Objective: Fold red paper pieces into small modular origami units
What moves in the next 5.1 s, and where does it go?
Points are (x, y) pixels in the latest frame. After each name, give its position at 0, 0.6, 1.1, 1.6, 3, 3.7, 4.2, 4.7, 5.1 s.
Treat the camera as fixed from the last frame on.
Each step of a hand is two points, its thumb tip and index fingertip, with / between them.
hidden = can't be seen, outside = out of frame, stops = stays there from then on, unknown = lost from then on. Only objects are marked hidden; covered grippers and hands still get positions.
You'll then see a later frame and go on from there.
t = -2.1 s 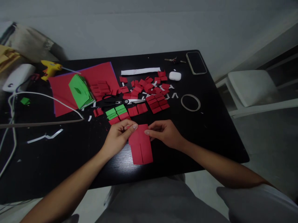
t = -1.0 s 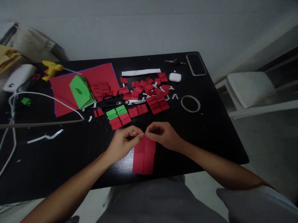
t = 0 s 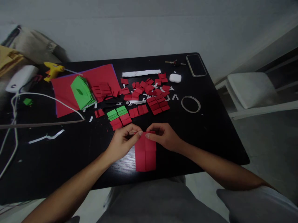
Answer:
creased red paper strip: (145, 151) (156, 149) (157, 145) (153, 150) (144, 156) (140, 146) (142, 142) (146, 138) (146, 139)
left hand: (143, 132)/(142, 136) (142, 136)/(141, 140) (136, 138)/(134, 139) (144, 135)/(141, 133) (143, 137)/(143, 139) (137, 128)/(134, 132) (137, 124)/(137, 128) (135, 125)/(141, 125) (142, 134)/(139, 126)
right hand: (146, 136)/(146, 136) (146, 135)/(146, 136) (149, 129)/(150, 130) (144, 135)/(144, 136) (146, 138)/(147, 137) (150, 129)/(151, 128) (152, 137)/(144, 121) (148, 125)/(148, 125) (146, 136)/(147, 127)

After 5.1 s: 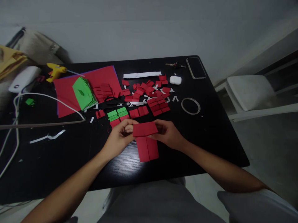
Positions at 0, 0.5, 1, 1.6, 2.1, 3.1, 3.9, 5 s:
creased red paper strip: (146, 140) (147, 142) (147, 142) (145, 142) (143, 144) (143, 145) (149, 144) (146, 132)
left hand: (142, 135)/(139, 127) (142, 135)/(139, 131) (139, 132)/(140, 132) (136, 131)/(141, 127) (140, 132)/(139, 135) (140, 126)/(140, 129) (142, 130)/(140, 129) (144, 141)/(143, 128)
right hand: (146, 137)/(147, 128) (151, 134)/(149, 129) (152, 131)/(148, 129) (147, 133)/(147, 132) (146, 133)/(147, 133) (145, 143)/(142, 130) (146, 134)/(147, 122) (148, 133)/(152, 129)

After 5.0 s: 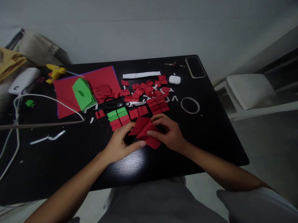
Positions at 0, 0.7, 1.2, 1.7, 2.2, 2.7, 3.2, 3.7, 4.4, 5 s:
creased red paper strip: (146, 132) (146, 137) (143, 129) (145, 125) (148, 120) (143, 123) (143, 124) (144, 131) (146, 137) (145, 137)
left hand: (144, 141)/(143, 128) (141, 136)/(140, 134) (132, 139)/(142, 137) (138, 130)/(137, 130) (145, 140)/(146, 133) (141, 131)/(139, 130) (141, 132)/(138, 128) (141, 130)/(137, 130) (134, 131)/(143, 131) (140, 133)/(141, 129)
right hand: (147, 133)/(151, 129) (147, 133)/(148, 128) (149, 132)/(147, 132) (147, 130)/(148, 130) (145, 141)/(149, 119) (147, 133)/(147, 124) (145, 136)/(146, 127) (147, 132)/(147, 128) (154, 127)/(148, 127) (146, 135)/(145, 128)

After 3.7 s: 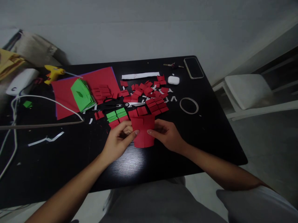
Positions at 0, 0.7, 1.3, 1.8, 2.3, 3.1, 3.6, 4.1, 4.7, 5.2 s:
creased red paper strip: (143, 131) (145, 138) (144, 137) (144, 139) (144, 141) (143, 141) (143, 142) stops
left hand: (140, 131)/(137, 131) (133, 131)/(142, 131) (140, 134)/(140, 130) (140, 135)/(140, 133) (141, 135)/(142, 134) (139, 134)/(139, 135) (139, 134)/(139, 136) stops
right hand: (147, 132)/(146, 129) (153, 127)/(147, 127) (145, 135)/(145, 129) (145, 134)/(145, 131) (145, 135)/(144, 133) (145, 134)/(146, 131) (145, 134)/(146, 133) (145, 137)/(145, 137) (146, 133)/(146, 135) (146, 135)/(148, 134)

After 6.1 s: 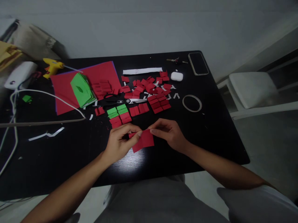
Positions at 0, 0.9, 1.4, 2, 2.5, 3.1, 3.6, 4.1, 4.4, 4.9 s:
creased red paper strip: (142, 139) (148, 140) (149, 139) (149, 140) (150, 142) (149, 141) (142, 142) (132, 134) (141, 141) (134, 135)
left hand: (140, 132)/(141, 134) (143, 135)/(143, 136) (141, 133)/(142, 133) (141, 133)/(141, 135) (138, 135)/(137, 138) (143, 135)/(143, 137) (140, 133)/(140, 136) (131, 125)/(130, 129) (139, 132)/(140, 135) (132, 126)/(132, 130)
right hand: (149, 131)/(150, 130) (146, 136)/(147, 135) (148, 132)/(148, 132) (146, 134)/(146, 134) (147, 134)/(148, 135) (146, 135)/(147, 135) (148, 136)/(149, 136) (152, 129)/(154, 129) (147, 133)/(148, 132) (151, 130)/(153, 130)

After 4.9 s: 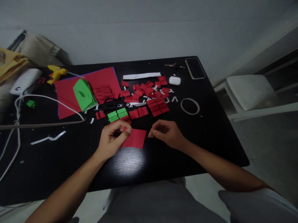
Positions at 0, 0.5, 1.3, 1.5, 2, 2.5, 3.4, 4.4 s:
creased red paper strip: (134, 138) (142, 139) (145, 139) (143, 135) (146, 133) (149, 133) (142, 130) (146, 136)
left hand: (131, 129)/(131, 133) (139, 134)/(140, 135) (135, 131)/(135, 133) (133, 127)/(133, 129) (136, 126)/(136, 119) (139, 133)/(138, 124) (130, 123)/(127, 121) (133, 126)/(129, 122)
right hand: (150, 132)/(152, 132) (147, 136)/(147, 134) (149, 130)/(148, 131) (153, 125)/(147, 124) (150, 133)/(145, 119) (148, 130)/(147, 133) (146, 139)/(148, 137) (147, 134)/(145, 133)

